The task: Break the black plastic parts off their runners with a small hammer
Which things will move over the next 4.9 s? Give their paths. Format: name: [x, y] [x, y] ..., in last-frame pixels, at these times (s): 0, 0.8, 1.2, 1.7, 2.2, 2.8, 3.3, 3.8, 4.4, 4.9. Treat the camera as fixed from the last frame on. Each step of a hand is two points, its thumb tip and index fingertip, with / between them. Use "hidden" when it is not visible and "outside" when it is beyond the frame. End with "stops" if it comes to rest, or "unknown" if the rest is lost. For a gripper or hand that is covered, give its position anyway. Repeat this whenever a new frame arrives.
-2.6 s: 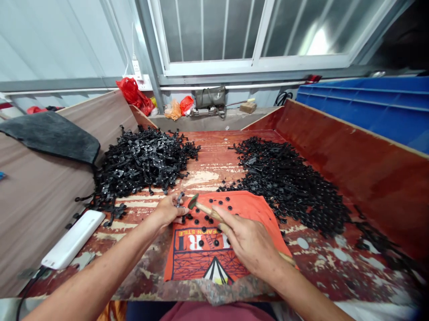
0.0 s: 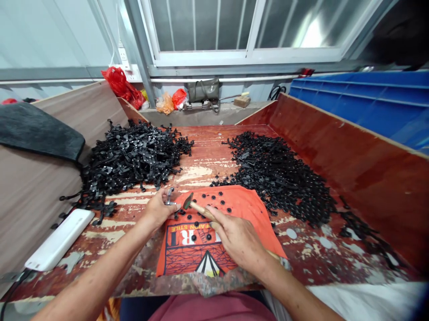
small hammer with green head and wooden handle: [204, 212] [181, 218] [184, 216] [222, 212] [213, 216] [213, 215] [202, 213] [200, 204] [225, 205] [220, 207]
black plastic runner with round parts: [172, 200] [187, 235] [182, 230] [173, 211] [175, 214] [176, 213] [175, 213] [175, 214] [180, 196] [181, 197]
left hand: [185, 205]/[174, 195] [188, 231]/[190, 235] [189, 226]/[189, 225] [178, 210]/[175, 212] [184, 210]/[178, 211] [185, 210]/[179, 211] [184, 211]/[179, 210] [183, 211]/[178, 208] [187, 200]/[179, 192] [188, 202]/[181, 194]
right hand: [217, 222]/[206, 207] [196, 231]/[198, 233] [191, 230]/[191, 232] [228, 226]/[224, 224] [224, 225]/[213, 217] [224, 225]/[211, 211] [211, 220]/[200, 204] [211, 219]/[200, 202] [234, 213]/[223, 194] [230, 216]/[220, 197]

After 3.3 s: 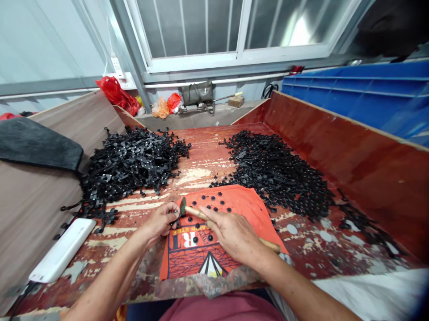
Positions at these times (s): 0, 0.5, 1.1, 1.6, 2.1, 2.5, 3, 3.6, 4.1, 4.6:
small hammer with green head and wooden handle: [200, 215] [198, 206] [223, 205] [219, 207] [207, 203] [205, 207] [216, 206] [215, 215] [212, 218] [207, 215]
black plastic runner with round parts: [175, 217] [175, 217] [179, 199] [180, 201] [179, 202] [181, 201] [171, 205] [173, 212] stops
left hand: [183, 214]/[178, 213] [182, 214]/[178, 211] [185, 203]/[178, 196] [187, 205]/[180, 197] [188, 204]/[180, 198] [187, 202]/[183, 197] [179, 207]/[167, 201] [185, 213]/[169, 208] stops
right hand: [210, 221]/[198, 206] [210, 220]/[199, 203] [232, 213]/[220, 194] [229, 216]/[218, 198] [215, 214]/[206, 197] [214, 214]/[206, 198] [227, 214]/[213, 195] [225, 224]/[212, 205] [225, 227]/[211, 208] [218, 229]/[207, 208]

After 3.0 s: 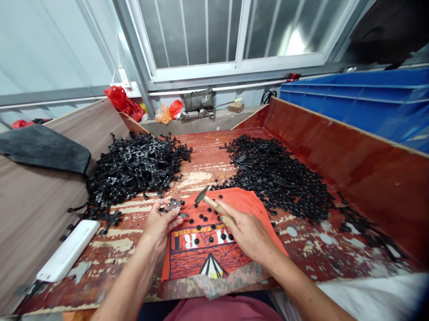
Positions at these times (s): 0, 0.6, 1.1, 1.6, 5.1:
small hammer with green head and wooden handle: [217, 208] [215, 216] [213, 219] [207, 216] [244, 231]
black plastic runner with round parts: [173, 207] [175, 214] [175, 213] [175, 213] [224, 174]
left hand: [181, 209]/[169, 203] [187, 215]/[171, 211] [187, 216]/[172, 210] [187, 216]/[172, 211] [227, 169]/[223, 166]
right hand: [227, 216]/[213, 197] [226, 225]/[212, 207] [225, 228]/[212, 210] [218, 230]/[208, 210] [261, 247]/[242, 230]

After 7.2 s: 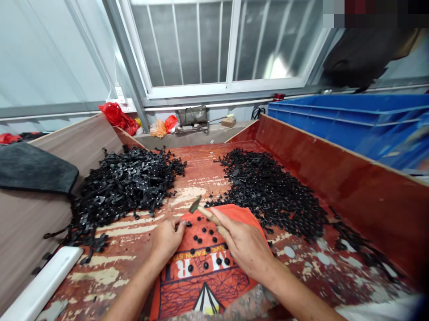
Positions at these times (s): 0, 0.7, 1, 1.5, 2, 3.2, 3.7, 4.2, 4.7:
small hammer with green head and wooden handle: [210, 217] [230, 205] [236, 219] [232, 225] [220, 214] [192, 216] [227, 219] [231, 232] [219, 225]
black plastic runner with round parts: [178, 225] [183, 209] [189, 210] [192, 210] [190, 210] [152, 233] [185, 218] stops
left hand: [183, 221]/[183, 230] [187, 217]/[187, 194] [198, 214]/[193, 207] [201, 210]/[194, 206] [198, 210]/[194, 212] [161, 234]/[154, 225] [196, 222]/[190, 216] stops
right hand: [221, 228]/[209, 208] [236, 215]/[227, 196] [242, 228]/[232, 209] [239, 234]/[228, 214] [229, 224]/[220, 206] [193, 218]/[194, 212] [235, 225]/[225, 217] [239, 238]/[226, 223] [230, 233]/[219, 216]

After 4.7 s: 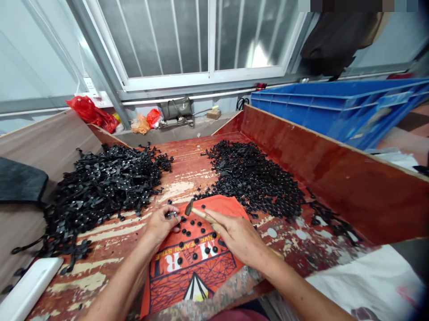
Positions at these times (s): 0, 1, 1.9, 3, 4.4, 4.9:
small hammer with green head and wooden handle: [205, 217] [206, 214] [202, 212] [208, 202] [215, 207] [213, 206]
black plastic runner with round parts: [172, 214] [172, 214] [172, 214] [170, 210] [185, 205] [186, 205]
left hand: [184, 217]/[177, 212] [183, 215]/[177, 212] [183, 215]/[177, 213] [177, 207]/[174, 206] [192, 204]/[190, 204] [194, 205]/[190, 204]
right hand: [216, 224]/[204, 209] [214, 221]/[205, 206] [209, 222]/[199, 205] [213, 212]/[210, 210] [225, 217]/[216, 201] [223, 217]/[214, 201]

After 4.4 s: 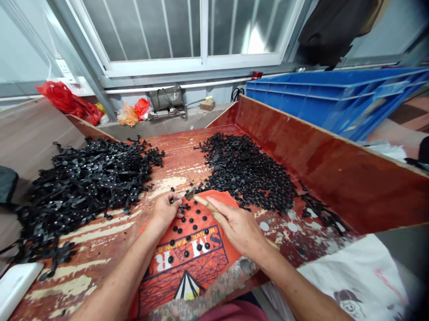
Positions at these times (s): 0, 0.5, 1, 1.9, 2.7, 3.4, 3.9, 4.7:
small hammer with green head and wooden handle: [206, 204] [205, 203] [204, 206] [187, 192] [225, 210] [223, 213] [222, 214] [215, 209]
left hand: [184, 201]/[181, 200] [186, 201]/[182, 201] [186, 200]/[181, 200] [168, 205]/[170, 194] [181, 200]/[180, 203] [187, 202]/[183, 202] stops
right hand: [218, 214]/[208, 198] [215, 214]/[206, 198] [213, 213]/[204, 199] [193, 209]/[195, 212] [230, 223]/[224, 218] [230, 226]/[224, 223] [228, 223]/[223, 223] [223, 216]/[212, 201]

